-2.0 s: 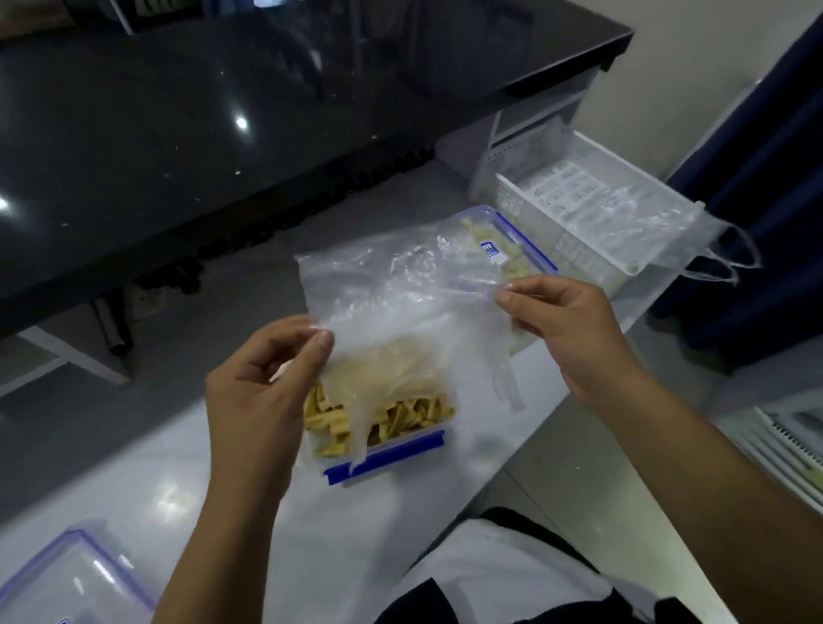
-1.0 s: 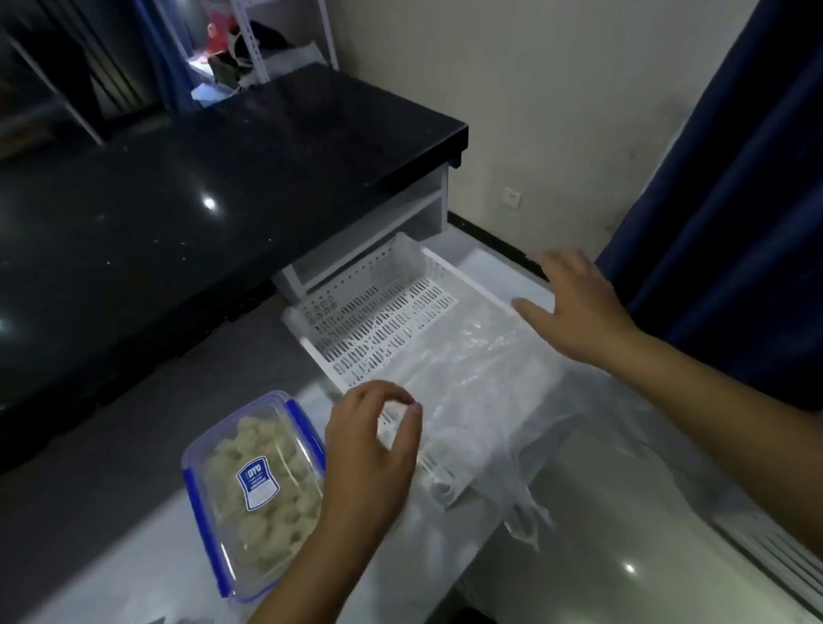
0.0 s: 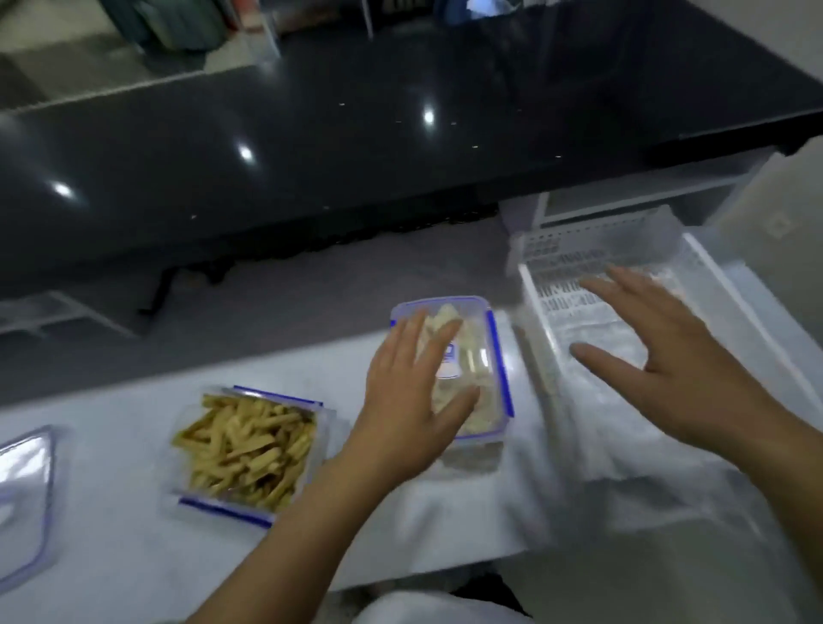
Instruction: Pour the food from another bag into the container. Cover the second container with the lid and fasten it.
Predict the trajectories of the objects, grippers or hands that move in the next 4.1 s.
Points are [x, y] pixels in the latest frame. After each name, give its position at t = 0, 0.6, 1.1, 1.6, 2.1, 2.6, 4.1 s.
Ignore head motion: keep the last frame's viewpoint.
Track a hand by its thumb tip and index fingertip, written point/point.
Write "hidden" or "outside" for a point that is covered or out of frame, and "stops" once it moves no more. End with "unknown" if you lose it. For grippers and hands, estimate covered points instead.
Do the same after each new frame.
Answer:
clear container of yellow food sticks: [248, 453] [240, 457] [183, 480] [77, 537] [77, 537] [77, 537] [184, 494]
clear lid with blue rim: [15, 508] [15, 508] [6, 509] outside outside [83, 586] [192, 610]
left hand: [465, 387]/[444, 321] [128, 542]/[86, 501] [54, 516]/outside [4, 602]/outside outside outside/[46, 547] [150, 557]/[142, 512]
right hand: [565, 352]/[564, 281] [223, 527]/[236, 401] [139, 535]/[200, 434] outside/[64, 513] outside/[43, 566] outside/[91, 505] outside/[194, 532]

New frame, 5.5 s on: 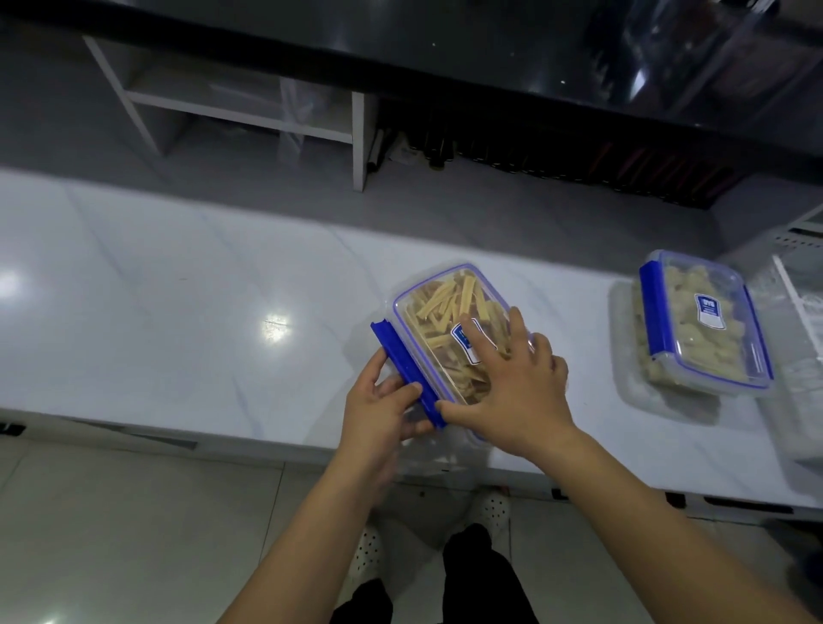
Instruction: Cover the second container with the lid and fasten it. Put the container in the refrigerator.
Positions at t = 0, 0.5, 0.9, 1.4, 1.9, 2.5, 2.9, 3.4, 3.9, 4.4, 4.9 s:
clear container of yellow food sticks: [457, 350] [457, 341] [457, 336] [453, 343] [459, 344] [456, 348] [454, 351] [508, 333] [539, 335] [556, 339] outside
clear lid with blue rim: [465, 345] [464, 333] [461, 331] [457, 336] [460, 337] [457, 341] [458, 342] [516, 324] [546, 326] [563, 330] outside
left hand: [419, 382]/[397, 342] [419, 378]/[396, 338] [418, 373]/[395, 334] [443, 354]/[415, 316] [433, 352]/[405, 304] [422, 356]/[403, 309] [445, 383]/[400, 312] [540, 398]/[505, 327] [508, 327]/[484, 297] [518, 322]/[514, 293] outside/[817, 586]
right hand: [434, 399]/[470, 314] [430, 381]/[459, 296] [418, 365]/[455, 292] [451, 353]/[464, 309] [485, 321]/[499, 277] [483, 331]/[502, 332] [499, 368]/[528, 328] [638, 395]/[644, 357] [601, 335]/[589, 326] [640, 347]/[606, 352] outside

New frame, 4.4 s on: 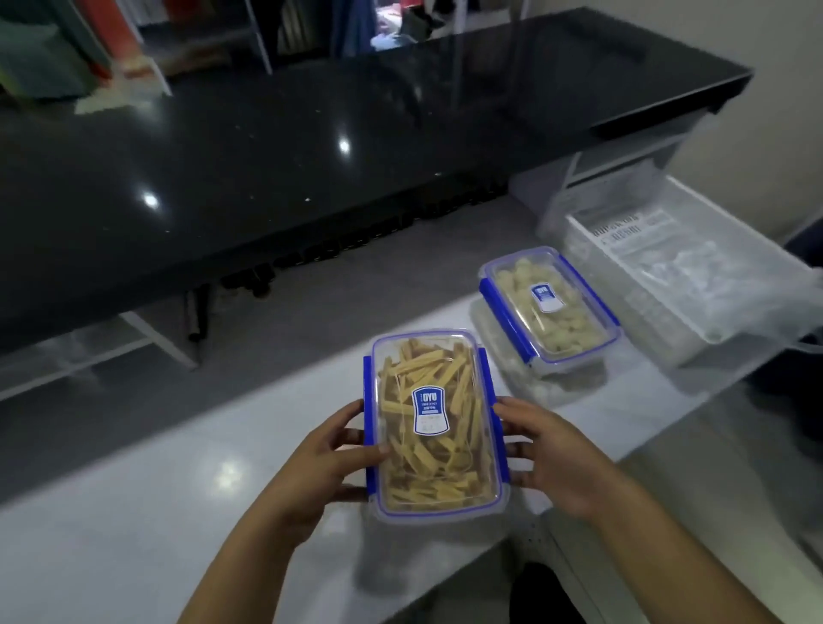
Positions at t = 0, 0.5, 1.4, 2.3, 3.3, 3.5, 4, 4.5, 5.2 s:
clear container of yellow food sticks: [432, 428] outside outside outside outside hidden hidden hidden outside
clear lid with blue rim: [431, 421] outside outside outside outside hidden hidden hidden outside
left hand: [388, 443]/[376, 404] outside/[728, 533] outside outside outside unknown
right hand: [494, 406]/[477, 415] outside outside outside outside outside unknown

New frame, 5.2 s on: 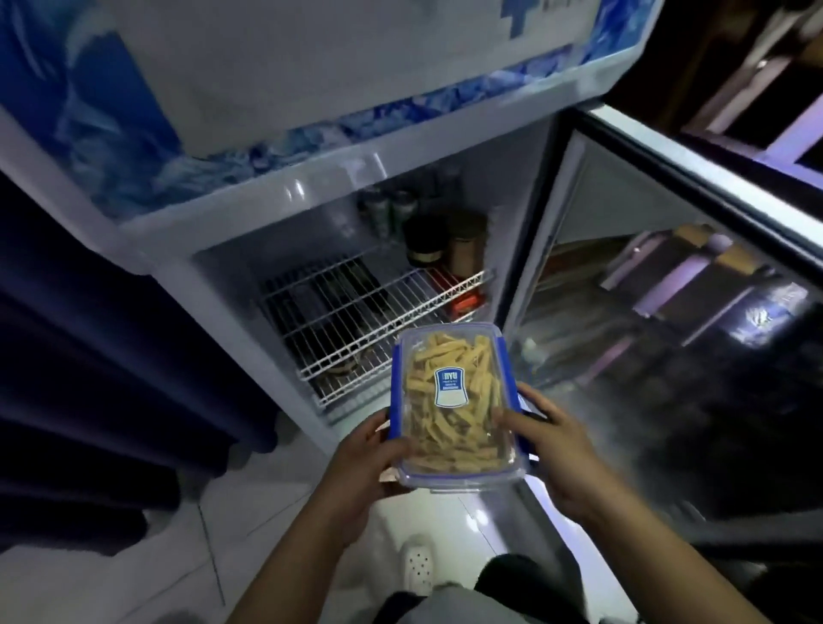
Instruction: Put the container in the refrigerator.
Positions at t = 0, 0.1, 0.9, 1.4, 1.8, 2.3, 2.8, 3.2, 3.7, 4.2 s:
clear container of yellow food sticks: [453, 409] [431, 386] [397, 292] [386, 276] stops
clear lid with blue rim: [451, 399] [427, 373] [396, 279] [387, 265] stops
left hand: [420, 449]/[417, 412] [398, 422]/[398, 396] [406, 316]/[382, 297] [415, 332]/[389, 291] [421, 336]/[392, 295] [401, 379]/[350, 353] outside unknown
right hand: [494, 419]/[500, 381] [471, 398]/[474, 352] [432, 311]/[422, 285] [433, 318]/[422, 284] [439, 327]/[425, 283] [414, 361]/[401, 320] outside unknown

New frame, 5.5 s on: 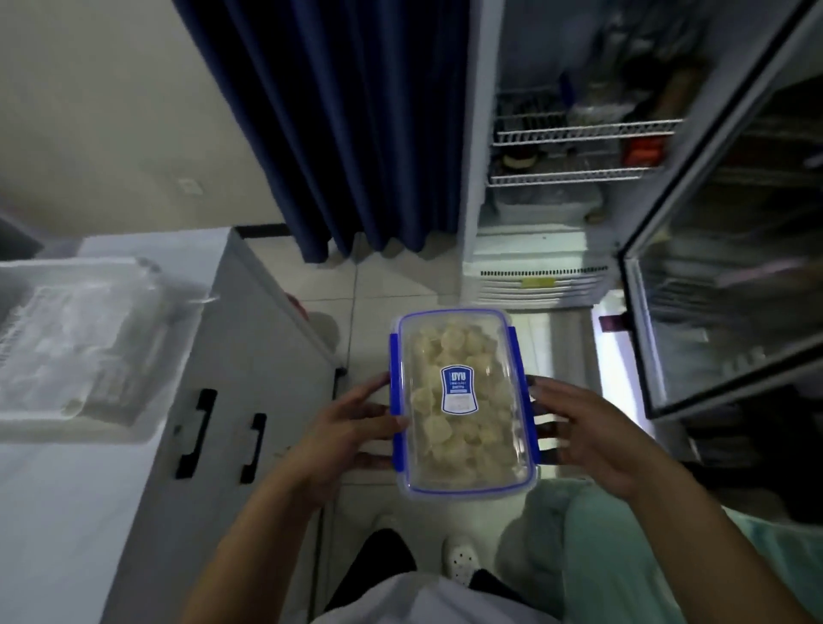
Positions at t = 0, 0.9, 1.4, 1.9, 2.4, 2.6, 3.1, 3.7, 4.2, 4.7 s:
lidded container of pale round food pieces: [462, 403] [589, 159] [549, 118] [542, 114] [535, 100] [535, 89] [530, 92] [531, 100] stops
glass refrigerator door: [733, 244] [733, 244] [733, 244] [733, 244] [733, 244] [733, 244] [733, 244] [733, 244] [733, 244] outside
left hand: [404, 429]/[396, 374] [553, 148]/[551, 143] [539, 120]/[529, 98] [539, 143]/[555, 110] [528, 126]/[547, 91] [534, 113]/[549, 80] [534, 128]/[545, 87] [574, 130]/[559, 92] [673, 103]/[686, 57] outside
right hand: [519, 394]/[505, 385] [623, 170]/[634, 141] [580, 125]/[582, 108] [569, 114]/[575, 103] [598, 115]/[606, 90] [606, 133]/[613, 97] [596, 137]/[605, 104] [596, 127]/[609, 96] [719, 80]/[762, 39] outside

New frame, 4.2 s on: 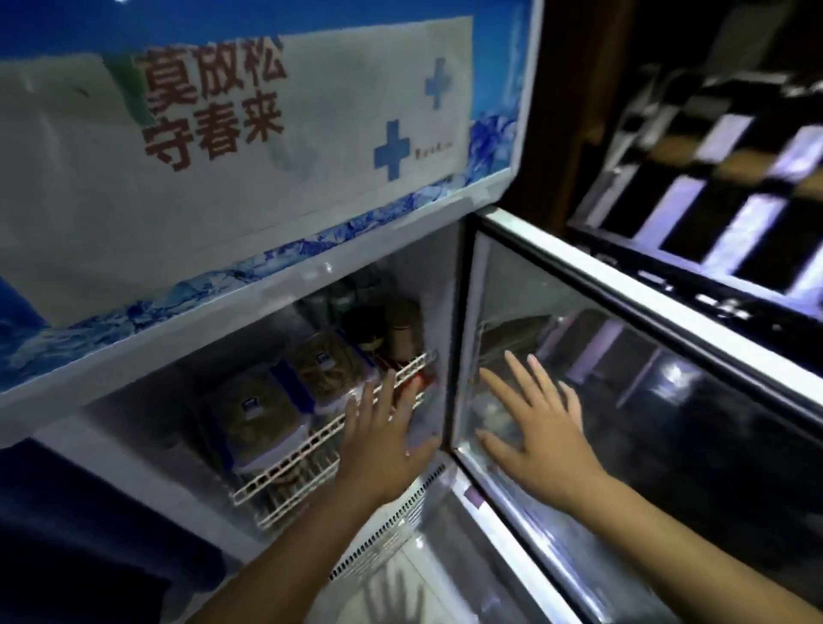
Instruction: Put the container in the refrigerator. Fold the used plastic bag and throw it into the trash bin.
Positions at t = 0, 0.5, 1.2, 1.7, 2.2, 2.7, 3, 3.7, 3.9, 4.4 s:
glass refrigerator door: [630, 425] [628, 454] [572, 595] [358, 501] [325, 440] [315, 429] [315, 429] hidden hidden hidden
left hand: [433, 434]/[410, 375] [786, 451]/[809, 346] outside/[625, 511] [170, 610]/outside [88, 477]/outside outside outside unknown
right hand: [471, 428]/[477, 366] outside outside [290, 603]/[278, 482] [240, 486]/[231, 402] outside/[220, 557] outside unknown

